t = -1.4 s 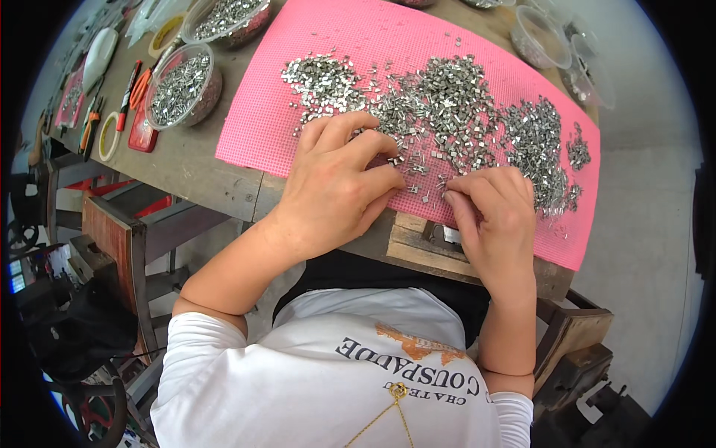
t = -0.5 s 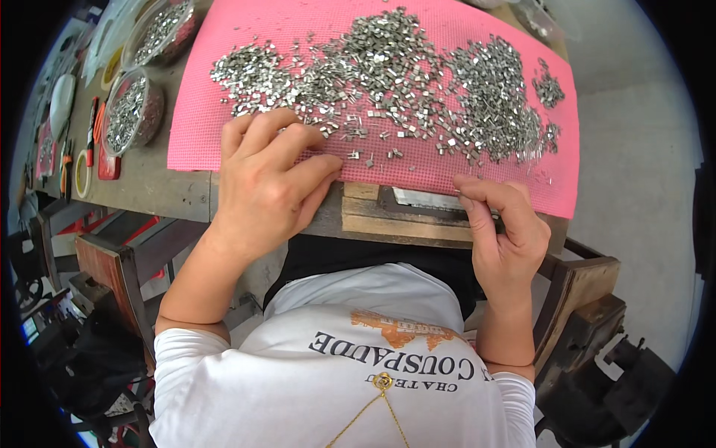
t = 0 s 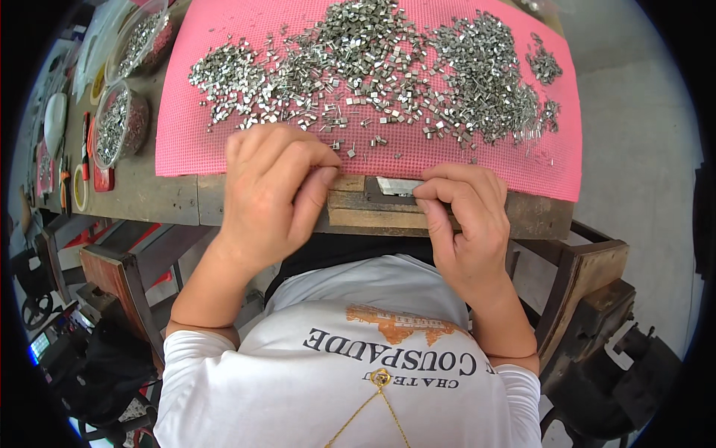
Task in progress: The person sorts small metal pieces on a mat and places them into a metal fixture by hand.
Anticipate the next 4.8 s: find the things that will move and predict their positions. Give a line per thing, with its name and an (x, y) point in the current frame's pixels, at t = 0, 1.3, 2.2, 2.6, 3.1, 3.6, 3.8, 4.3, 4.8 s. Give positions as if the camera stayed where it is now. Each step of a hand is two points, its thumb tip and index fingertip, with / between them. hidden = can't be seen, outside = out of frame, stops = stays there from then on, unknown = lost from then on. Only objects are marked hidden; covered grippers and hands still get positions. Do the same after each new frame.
small metal piece: hidden hidden hidden (427, 146) (442, 182) (438, 196) (431, 195) hidden hidden
left hand: (326, 170)/(327, 162) (387, 199)/(401, 187) (319, 130)/(325, 119) (305, 130)/(312, 118) (306, 127)/(312, 121) (305, 130)/(311, 119) (302, 148)/(303, 138) (317, 157)/(310, 153) (352, 174)/(356, 168)
right hand: (424, 200)/(423, 190) (432, 200)/(425, 175) (369, 119)/(374, 117) (436, 153)/(436, 146) (449, 187)/(449, 178) (445, 201)/(447, 193) (440, 203)/(443, 194) (439, 214)/(439, 193) (447, 216)/(456, 175)

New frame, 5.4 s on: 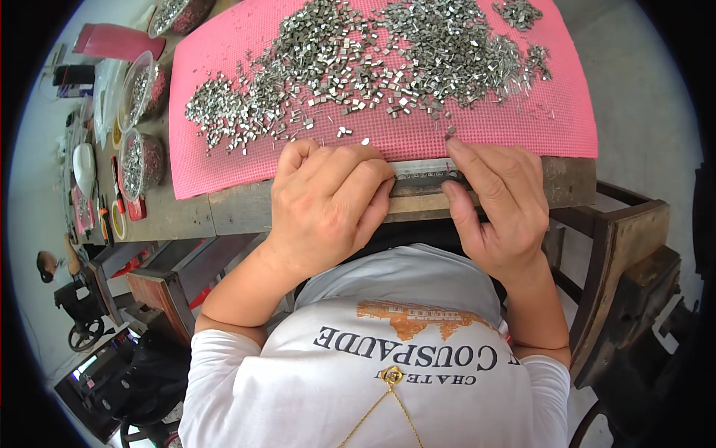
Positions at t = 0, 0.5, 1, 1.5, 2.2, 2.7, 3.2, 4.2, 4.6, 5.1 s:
small metal piece: hidden hidden (290, 137) (301, 133) (311, 162) (400, 175) (412, 175) hidden hidden hidden
thin metal strip: hidden hidden hidden hidden hidden hidden hidden (298, 120) (307, 120) (325, 125)
left hand: (383, 180)/(384, 173) (374, 189)/(373, 163) (281, 144)/(279, 132) (289, 145)/(289, 135) (299, 167)/(298, 161) (384, 178)/(385, 170) (400, 180)/(399, 171) (288, 127)/(285, 113) (296, 123)/(298, 117) (305, 121)/(298, 117)
right hand: (453, 183)/(451, 141) (446, 179)/(443, 141) (349, 132)/(341, 125) (306, 107)/(310, 109) (431, 119)/(418, 104) (439, 179)/(436, 169) (425, 177)/(428, 169) (442, 195)/(438, 140) (493, 169)/(501, 130) (509, 154)/(516, 126)

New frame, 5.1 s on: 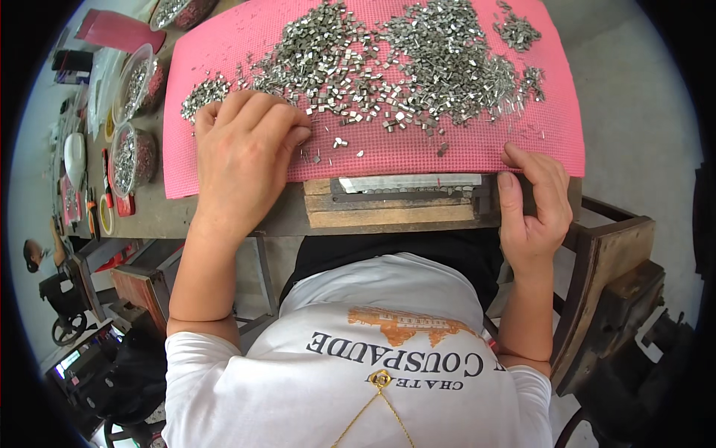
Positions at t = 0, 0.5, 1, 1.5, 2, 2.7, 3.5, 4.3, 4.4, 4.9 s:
thin metal strip: (322, 134) (340, 141) (360, 148) (381, 152) (406, 174) (419, 190) (423, 193) hidden hidden hidden
thin metal strip: hidden hidden hidden hidden hidden hidden hidden (284, 135) (289, 143) (306, 134)
left hand: (303, 129)/(297, 124) (341, 155)/(349, 143) (349, 146)/(350, 144) (368, 150)/(369, 146) (386, 179)/(394, 168) (396, 193)/(407, 187) (400, 193)/(407, 183) (272, 143)/(274, 130) (278, 149)/(281, 135) (292, 143)/(294, 131)
right hand: (500, 172)/(508, 146) (531, 153)/(537, 142) (521, 142)/(526, 141) (514, 128)/(519, 127) (523, 133)/(526, 128) (453, 198)/(457, 188) (449, 203)/(449, 183) (489, 194)/(484, 171) (494, 190)/(490, 168) (514, 170)/(513, 149)

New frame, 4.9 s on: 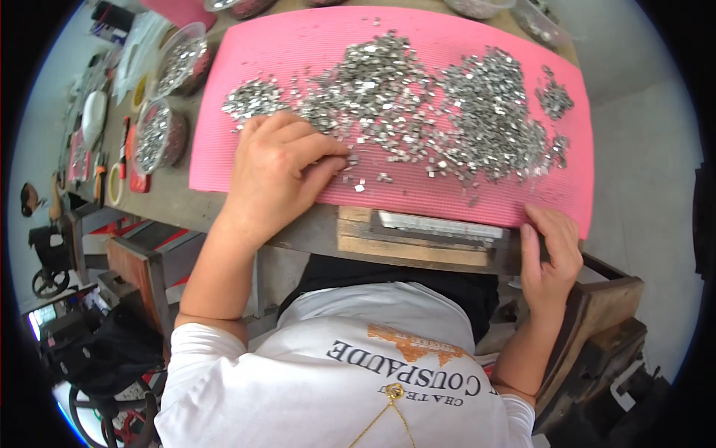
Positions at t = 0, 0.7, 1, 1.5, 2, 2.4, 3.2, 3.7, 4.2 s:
thin metal strip: (348, 158) (413, 188) (410, 188) (443, 214) (449, 231) (449, 232) hidden hidden hidden
left hand: (332, 163)/(337, 153) (394, 188)/(404, 182) (398, 185)/(399, 182) (425, 209)/(430, 204) (431, 230)/(441, 226) (432, 230)/(441, 226) (428, 241)/(449, 226) (315, 152)/(319, 134) (328, 158)/(331, 149)
right hand: (526, 225)/(529, 206) (537, 195)/(540, 190) (530, 192)/(536, 188) (524, 202)/(531, 199) (473, 241)/(480, 234) (473, 244)/(480, 233) (506, 232)/(516, 219) (547, 199)/(549, 198) (550, 209)/(554, 203)

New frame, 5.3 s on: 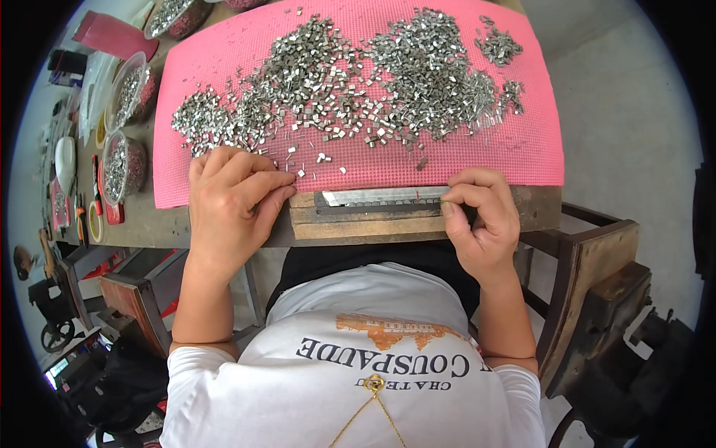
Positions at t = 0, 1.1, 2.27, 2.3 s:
thin metal strip: (295, 185) (410, 199) hidden hidden
left hand: (285, 186)/(283, 178) (394, 200)/(399, 197) (389, 204)/(405, 191) (389, 206)/(403, 191)
right hand: (443, 204)/(447, 197) (453, 210)/(459, 173) stops

